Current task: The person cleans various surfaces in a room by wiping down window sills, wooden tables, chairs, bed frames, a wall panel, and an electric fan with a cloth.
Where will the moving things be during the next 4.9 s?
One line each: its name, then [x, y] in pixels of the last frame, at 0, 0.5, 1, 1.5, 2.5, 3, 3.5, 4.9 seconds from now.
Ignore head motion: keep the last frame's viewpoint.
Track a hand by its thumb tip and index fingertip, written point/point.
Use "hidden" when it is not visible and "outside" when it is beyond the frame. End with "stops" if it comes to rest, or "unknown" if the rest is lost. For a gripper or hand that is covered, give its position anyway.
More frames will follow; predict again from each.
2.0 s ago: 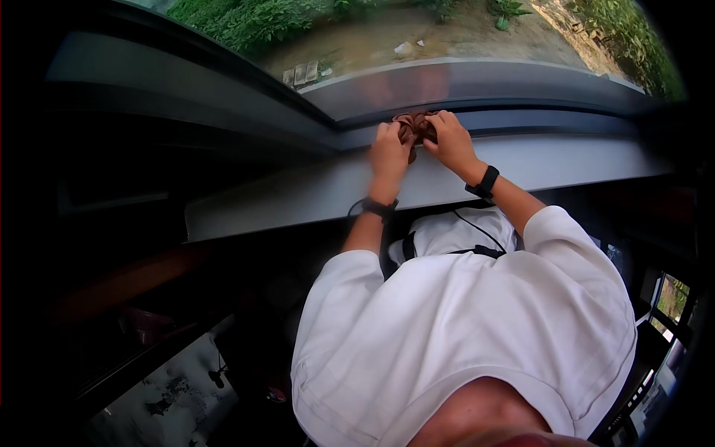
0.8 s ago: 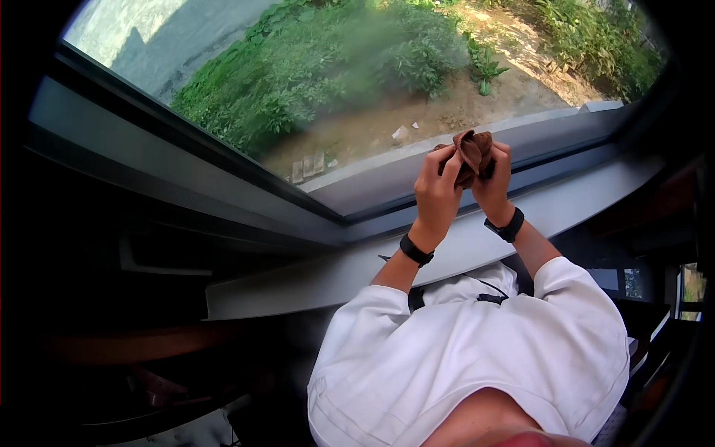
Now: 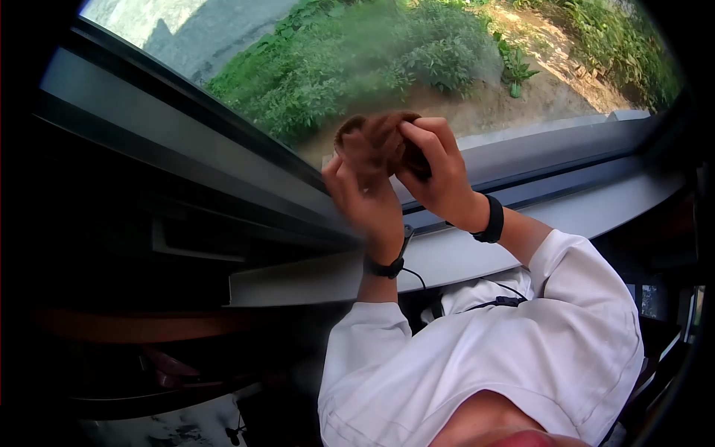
brown cleaning cloth: [380, 145] [471, 168] [354, 154] [393, 197] [475, 229] [458, 236] [524, 223] [537, 217]
left hand: [379, 158]/[362, 146] [460, 181]/[457, 168] [359, 162]/[343, 162] [392, 204]/[385, 204] [474, 236]/[466, 232] [458, 243]/[448, 240] [524, 230]/[516, 223] [534, 225]/[528, 217]
right hand: [403, 158]/[405, 123] [475, 170]/[483, 152] [379, 157]/[364, 136] [406, 199]/[400, 186] [486, 237]/[486, 227] [469, 242]/[468, 235] [532, 230]/[534, 219] [544, 222]/[543, 211]

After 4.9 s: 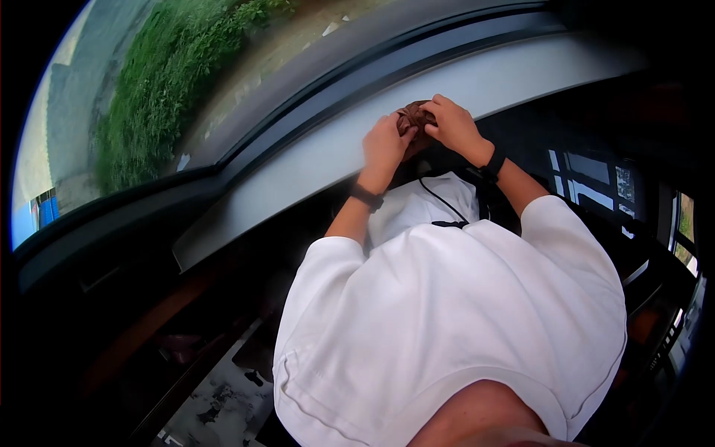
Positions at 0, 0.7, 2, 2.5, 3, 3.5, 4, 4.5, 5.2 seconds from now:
brown cleaning cloth: [416, 118] [375, 155] [248, 217] [258, 196] [241, 234] [223, 220] [218, 240] [218, 222] [197, 254]
left hand: [412, 129]/[402, 120] [376, 165]/[365, 154] [250, 225]/[245, 220] [257, 200]/[253, 196] [239, 243]/[237, 236] [221, 222]/[219, 215] [217, 247]/[216, 241] [216, 224]/[215, 220] [198, 258]/[197, 256]
right hand: [429, 123]/[424, 108] [389, 156]/[384, 147] [259, 221]/[253, 212] [266, 199]/[263, 189] [253, 237]/[248, 228] [226, 222]/[223, 211] [225, 245]/[222, 236] [222, 223]/[219, 213] [202, 255]/[197, 249]

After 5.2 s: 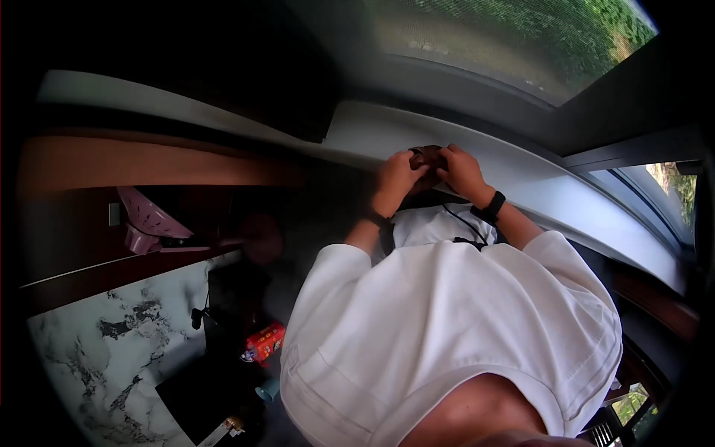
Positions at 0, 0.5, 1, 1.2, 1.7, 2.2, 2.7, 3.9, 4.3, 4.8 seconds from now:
brown cleaning cloth: [428, 161] [275, 112] [294, 125] [257, 106] [271, 119] [225, 109] [294, 146] [336, 331] [336, 362] [339, 347]
left hand: [424, 167]/[416, 160] [276, 123]/[262, 121] [293, 140]/[280, 130] [259, 120]/[244, 119] [267, 132]/[258, 129] [231, 121]/[212, 116] [290, 151]/[284, 147] [330, 324]/[336, 321] [333, 361]/[336, 358] [333, 347]/[340, 344]
right hand: [440, 170]/[441, 158] [297, 116]/[287, 96] [299, 122]/[294, 109] [266, 105]/[257, 88] [277, 117]/[270, 101] [232, 110]/[219, 94] [303, 152]/[301, 141] [330, 332]/[339, 338] [330, 363]/[335, 367] [333, 348]/[341, 353]

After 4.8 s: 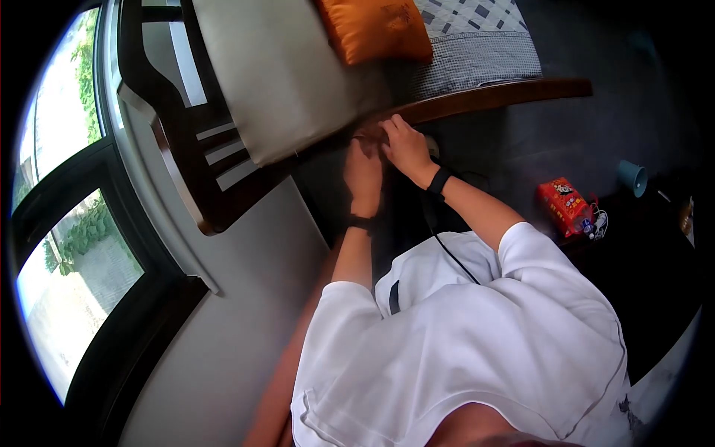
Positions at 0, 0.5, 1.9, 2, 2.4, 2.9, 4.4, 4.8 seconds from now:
brown cleaning cloth: [372, 135] [463, 109] [531, 92] [543, 91] [479, 118] [465, 111] [418, 119] [409, 129]
left hand: [374, 145]/[366, 137] [460, 115]/[450, 112] [525, 97]/[520, 95] [540, 97]/[533, 95] [481, 127]/[478, 125] [463, 117]/[460, 114] [424, 265]/[418, 272] [410, 134]/[405, 131]
right hand: [387, 142]/[383, 125] [470, 115]/[473, 101] [533, 98]/[539, 86] [545, 98]/[552, 88] [480, 116]/[495, 109] [464, 108]/[475, 105] [422, 120]/[428, 117] [412, 125]/[417, 120]

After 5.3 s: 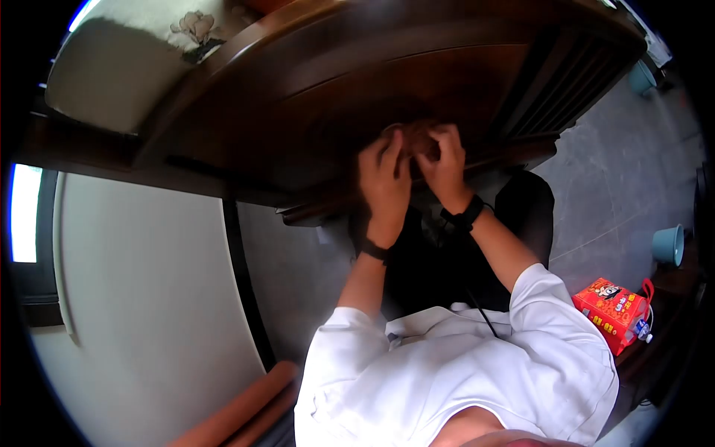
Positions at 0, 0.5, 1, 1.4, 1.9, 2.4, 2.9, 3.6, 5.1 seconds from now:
brown cleaning cloth: [414, 139] [508, 75] [504, 113] [439, 56] [221, 150] [270, 195] [323, 194] [402, 169] [603, 354]
left hand: [401, 153]/[400, 132] [485, 91]/[505, 65] [489, 124]/[502, 102] [420, 80]/[414, 39] [226, 163]/[200, 148] [275, 200]/[266, 193] [320, 200]/[315, 192] [396, 175]/[392, 166] [603, 343]/[615, 344]
right hand: [419, 146]/[427, 129] [503, 90]/[519, 71] [499, 118]/[510, 105] [448, 70]/[460, 39] [247, 149]/[235, 133] [287, 195]/[277, 187] [340, 193]/[330, 184] [418, 179]/[415, 167] [596, 352]/[603, 363]

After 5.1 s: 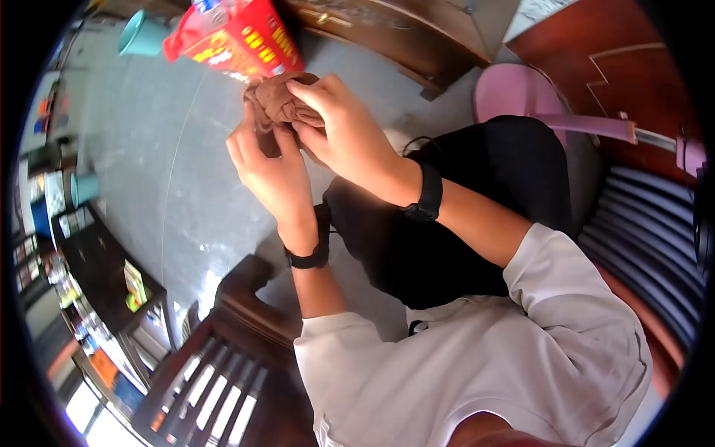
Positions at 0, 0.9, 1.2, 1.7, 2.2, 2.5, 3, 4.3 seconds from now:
brown cleaning cloth: [283, 104] [504, 34] [512, 24] outside outside outside outside outside
left hand: [276, 128]/[249, 106] [498, 29]/[495, 10] [511, 22]/[508, 10] outside outside outside outside outside
right hand: [298, 126]/[290, 90] [505, 34]/[515, 29] [513, 31]/[520, 27] outside [517, 1]/outside outside outside outside

